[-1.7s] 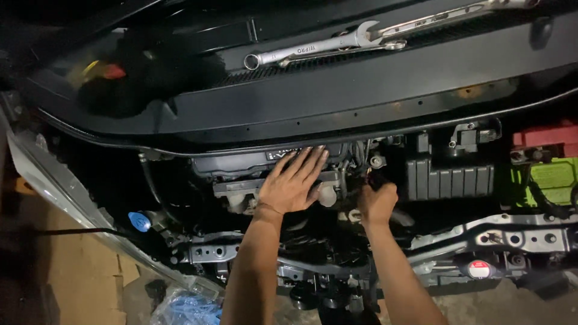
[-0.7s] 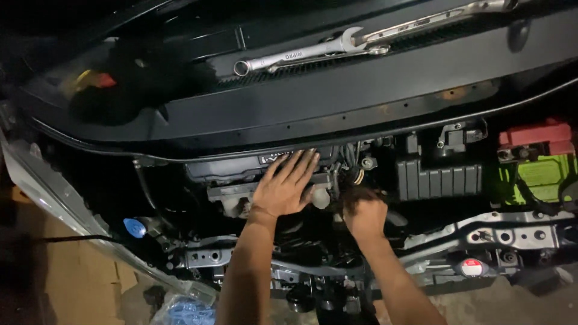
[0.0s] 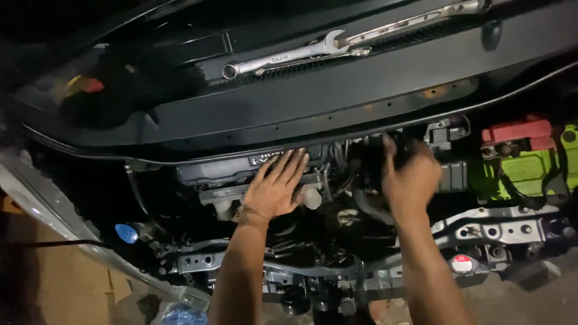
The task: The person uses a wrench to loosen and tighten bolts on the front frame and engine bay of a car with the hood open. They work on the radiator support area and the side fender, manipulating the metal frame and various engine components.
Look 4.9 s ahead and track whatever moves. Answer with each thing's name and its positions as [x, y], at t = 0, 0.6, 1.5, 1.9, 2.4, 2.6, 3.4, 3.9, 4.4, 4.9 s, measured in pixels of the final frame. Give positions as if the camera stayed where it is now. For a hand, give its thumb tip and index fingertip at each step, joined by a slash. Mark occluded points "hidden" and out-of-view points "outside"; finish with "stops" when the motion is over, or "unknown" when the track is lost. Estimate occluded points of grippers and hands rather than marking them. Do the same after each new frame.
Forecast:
right hand: [382, 148]/[396, 152] [362, 156]/[378, 137] [349, 158]/[364, 141] [364, 145]/[385, 131] [387, 138]/[394, 130] [389, 139]/[393, 133] [447, 124]/[452, 121] [472, 141]/[473, 115] [471, 123]/[484, 145] [474, 132]/[474, 137]

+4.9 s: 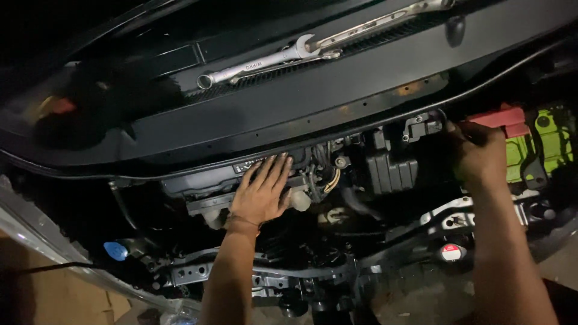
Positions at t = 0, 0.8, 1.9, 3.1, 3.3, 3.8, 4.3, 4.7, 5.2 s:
left hand: [291, 190]/[291, 160] [293, 190]/[292, 160] [293, 192]/[292, 161] [432, 165]/[434, 152] [425, 169]/[428, 151] [426, 171]/[429, 157] [429, 169]/[430, 154] [436, 162]/[429, 156] [439, 161]/[434, 153]
right hand: [448, 126]/[449, 131] [448, 123]/[452, 126] [473, 121]/[477, 120] [479, 190]/[503, 163] [464, 188]/[486, 162] [464, 186]/[485, 165] [458, 189]/[483, 158] [467, 193]/[498, 161] [458, 195]/[485, 166]

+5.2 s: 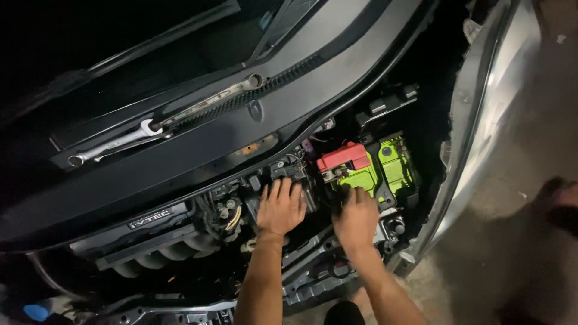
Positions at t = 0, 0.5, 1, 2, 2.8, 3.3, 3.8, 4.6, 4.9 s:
right hand: [337, 216]/[351, 191] [342, 217]/[353, 189] [343, 210]/[356, 191] [416, 217]/[422, 220] [395, 251]/[407, 243] [382, 260]/[390, 250] [377, 217]/[381, 205] [319, 161]/[325, 165] [319, 159]/[327, 160]

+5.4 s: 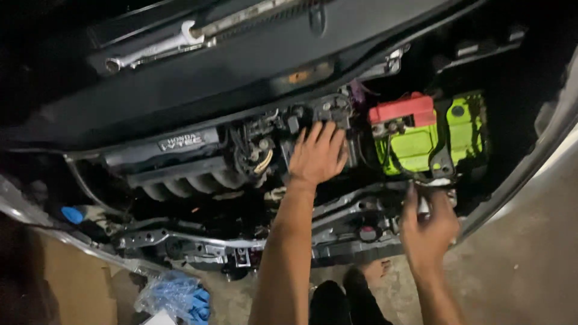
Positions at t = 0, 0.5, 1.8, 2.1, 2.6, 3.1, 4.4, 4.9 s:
small black electrical connector: hidden hidden [284, 275] [284, 275] [270, 283] [268, 281] [267, 265] [273, 261]
left hand: [345, 148]/[340, 136] [325, 183]/[321, 170] [221, 239]/[219, 216] [219, 239]/[217, 219] [219, 244]/[217, 219] [216, 245]/[213, 222] [218, 248]/[212, 225] [214, 250]/[211, 227]
right hand: [410, 189]/[415, 195] [381, 251]/[380, 253] [306, 268]/[312, 263] [292, 255]/[293, 253] [263, 262]/[266, 255] [259, 263]/[272, 259] [253, 265]/[260, 262] [260, 262]/[269, 257]

